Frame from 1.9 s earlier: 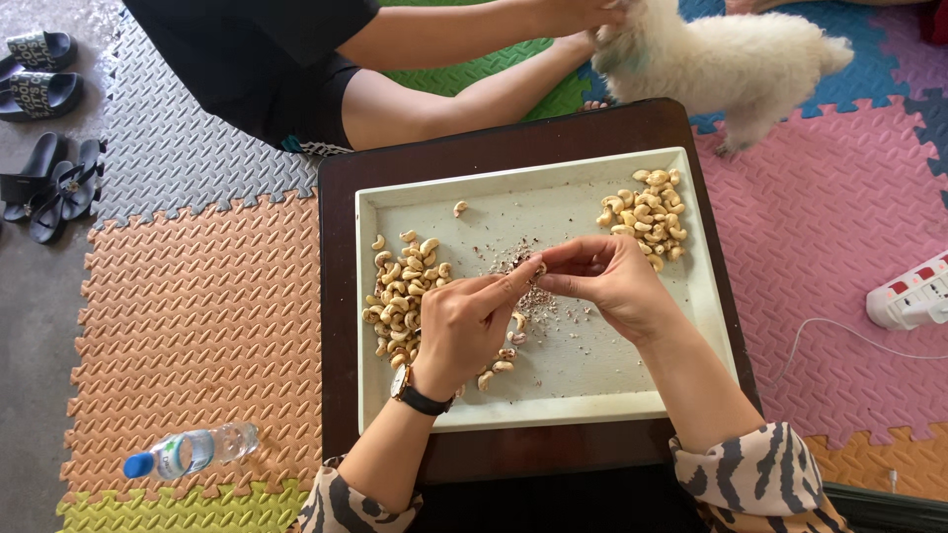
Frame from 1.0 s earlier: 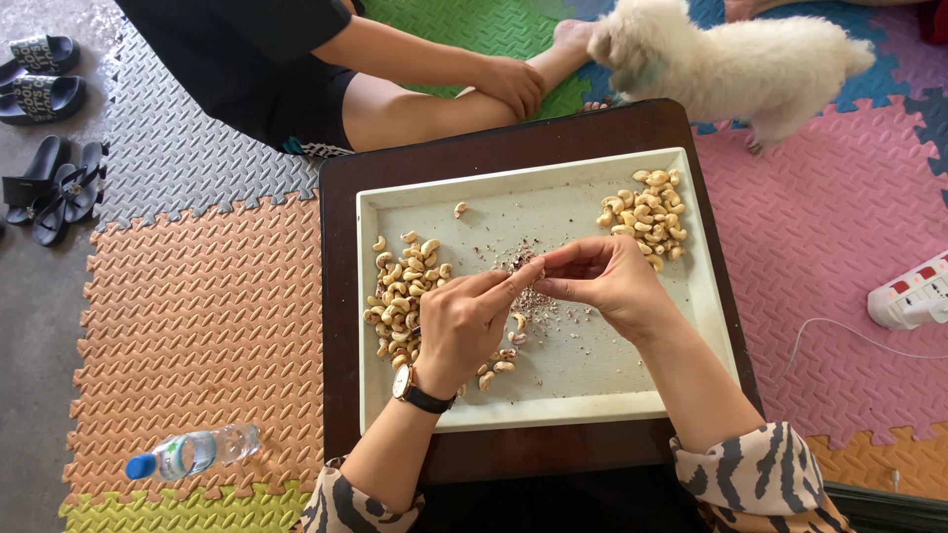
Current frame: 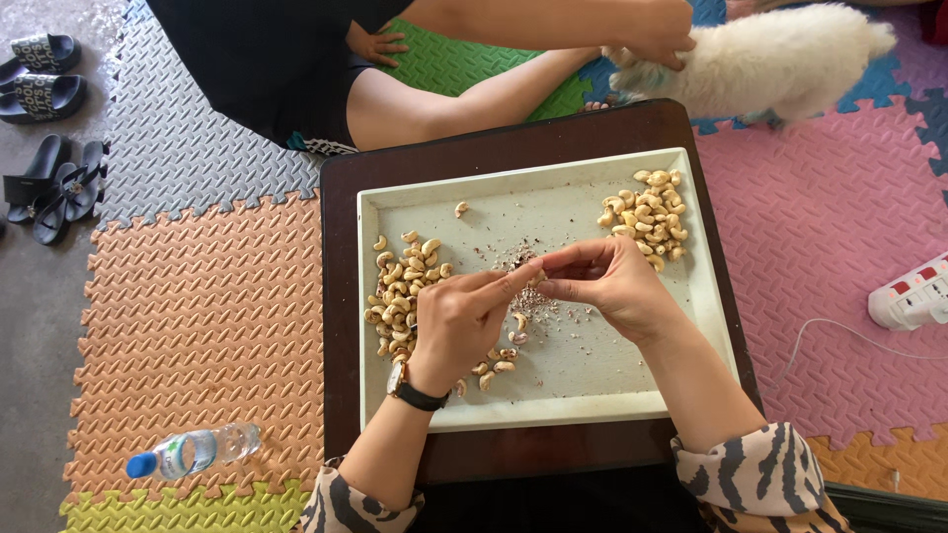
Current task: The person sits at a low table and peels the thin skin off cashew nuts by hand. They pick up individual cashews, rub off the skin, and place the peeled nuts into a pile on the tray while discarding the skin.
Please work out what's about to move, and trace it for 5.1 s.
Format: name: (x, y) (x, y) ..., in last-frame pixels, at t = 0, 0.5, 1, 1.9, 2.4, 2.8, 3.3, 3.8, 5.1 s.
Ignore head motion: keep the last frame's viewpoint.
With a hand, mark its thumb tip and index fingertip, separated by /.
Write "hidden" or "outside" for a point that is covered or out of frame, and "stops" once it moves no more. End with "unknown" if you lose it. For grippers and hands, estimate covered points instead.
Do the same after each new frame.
small black-handled peeling knife: hidden hidden (478, 299) (522, 285) (527, 283) (528, 282) (528, 280) (526, 280) (521, 278)
left hand: (509, 287)/(541, 268) (512, 287)/(543, 266) (501, 270)/(517, 249) (523, 292)/(538, 255) (522, 291)/(537, 261) (518, 286)/(539, 260) (515, 285)/(543, 258) (519, 288)/(537, 258) (506, 283)/(530, 253)
right hand: (538, 296)/(538, 265) (538, 294)/(539, 262) (542, 283)/(537, 266) (551, 285)/(550, 252) (548, 289)/(550, 256) (546, 286)/(548, 255) (541, 288)/(543, 256) (543, 287)/(545, 256) (552, 279)/(544, 256)

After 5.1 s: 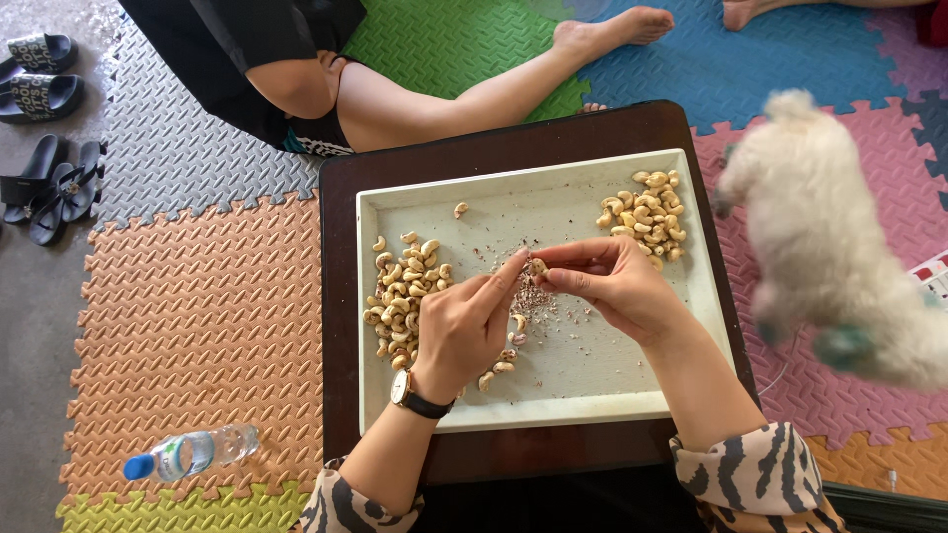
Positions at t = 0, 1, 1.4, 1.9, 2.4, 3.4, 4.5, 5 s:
left hand: (505, 284)/(529, 254) (517, 288)/(525, 273) (522, 290)/(541, 267) (516, 289)/(539, 262) (506, 289)/(537, 266) (517, 289)/(543, 265) (510, 287)/(539, 265) (521, 288)/(537, 254)

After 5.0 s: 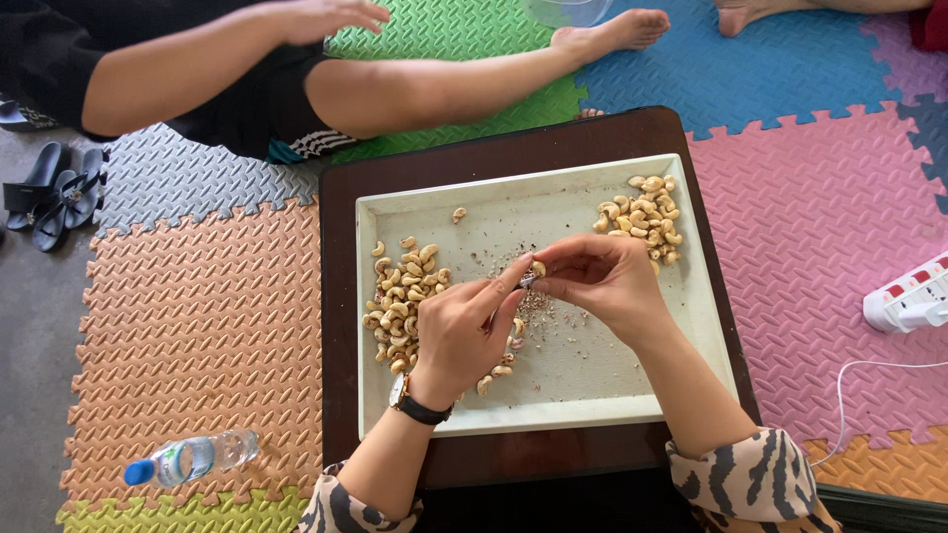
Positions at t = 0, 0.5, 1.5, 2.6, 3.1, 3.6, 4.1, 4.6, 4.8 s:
cashew nut: (458, 215) (458, 215) (458, 215) hidden (529, 271) (534, 260) stops
small black-handled peeling knife: (523, 283) (516, 277) (437, 264) (443, 211) (514, 266) (520, 273) stops
left hand: (517, 292)/(533, 259) (508, 287)/(526, 253) (455, 261)/(456, 243) (462, 228)/(441, 225) (524, 271)/(526, 257) (513, 286)/(527, 242) (507, 290)/(533, 251) stops
right hand: (537, 294)/(541, 260) (543, 276)/(534, 254) (560, 258)/(534, 254) (575, 239)/(566, 224) (542, 272)/(536, 251) stops

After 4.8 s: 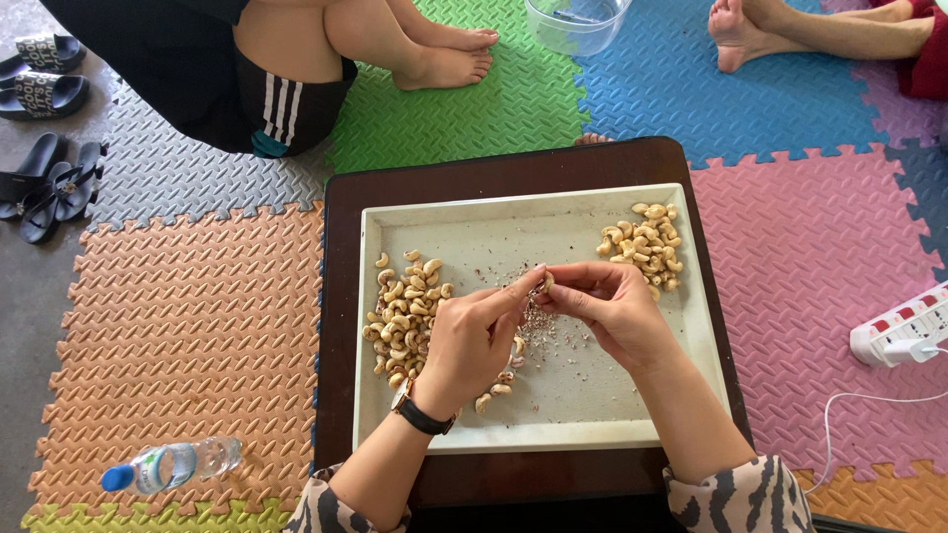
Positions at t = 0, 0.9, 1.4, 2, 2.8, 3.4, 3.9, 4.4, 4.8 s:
small black-handled peeling knife: (532, 295) (533, 293) (531, 296) (495, 317) hidden hidden hidden hidden (495, 321)
left hand: (517, 305)/(545, 269) (518, 304)/(546, 268) (519, 304)/(548, 270) (515, 297)/(545, 268) (517, 309)/(551, 284) (514, 314)/(555, 290) (515, 313)/(556, 293) (516, 309)/(554, 289) (521, 307)/(549, 282)
right hand: (551, 291)/(547, 274) (554, 291)/(548, 273) (554, 293)/(549, 275) (561, 290)/(549, 277) (565, 268)/(556, 273) stops

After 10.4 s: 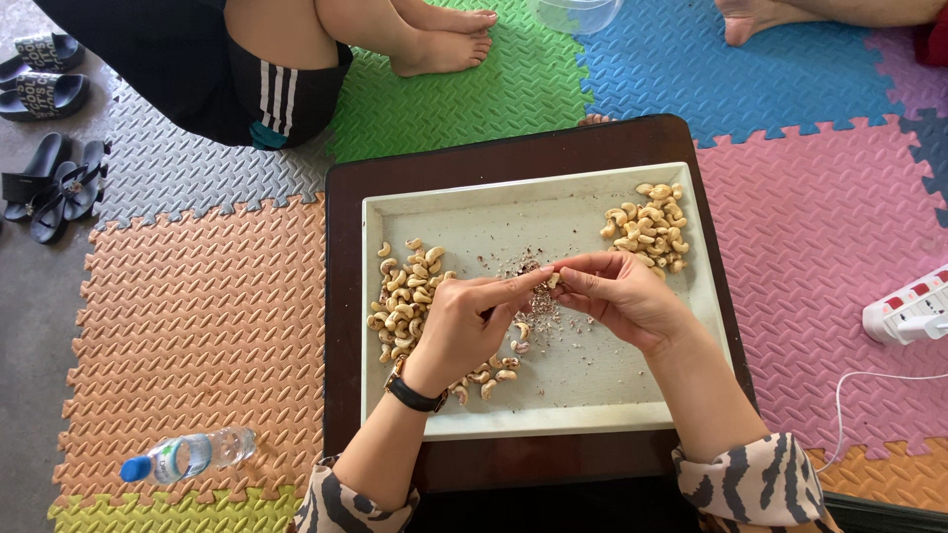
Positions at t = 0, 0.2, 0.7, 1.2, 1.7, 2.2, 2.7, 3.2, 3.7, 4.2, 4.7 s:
cashew nut: (552, 280) (555, 277) (560, 278) (562, 278) (549, 284) (543, 279) (535, 281) (533, 281) (537, 275) stops
small black-handled peeling knife: (490, 311) (492, 313) (496, 321) (502, 313) (490, 317) (490, 295) (496, 296) (505, 284) (513, 283) (509, 270) (529, 287)
left hand: (522, 294)/(548, 270) (522, 299)/(550, 269) (518, 296)/(561, 274) (525, 293)/(565, 272) (515, 300)/(553, 275) (522, 288)/(524, 284) (525, 295)/(494, 310) (520, 288)/(492, 303) (524, 289)/(495, 305) (508, 280)/(510, 281) (524, 296)/(541, 255)
right hand: (567, 275)/(556, 267) (568, 273)/(556, 265) (572, 279)/(560, 267) (573, 276)/(562, 267) (560, 283)/(546, 269) (547, 282)/(542, 274) (542, 289)/(536, 280) (540, 288)/(537, 281) (546, 281)/(532, 267) (542, 287)/(533, 261) (547, 295)/(539, 266)

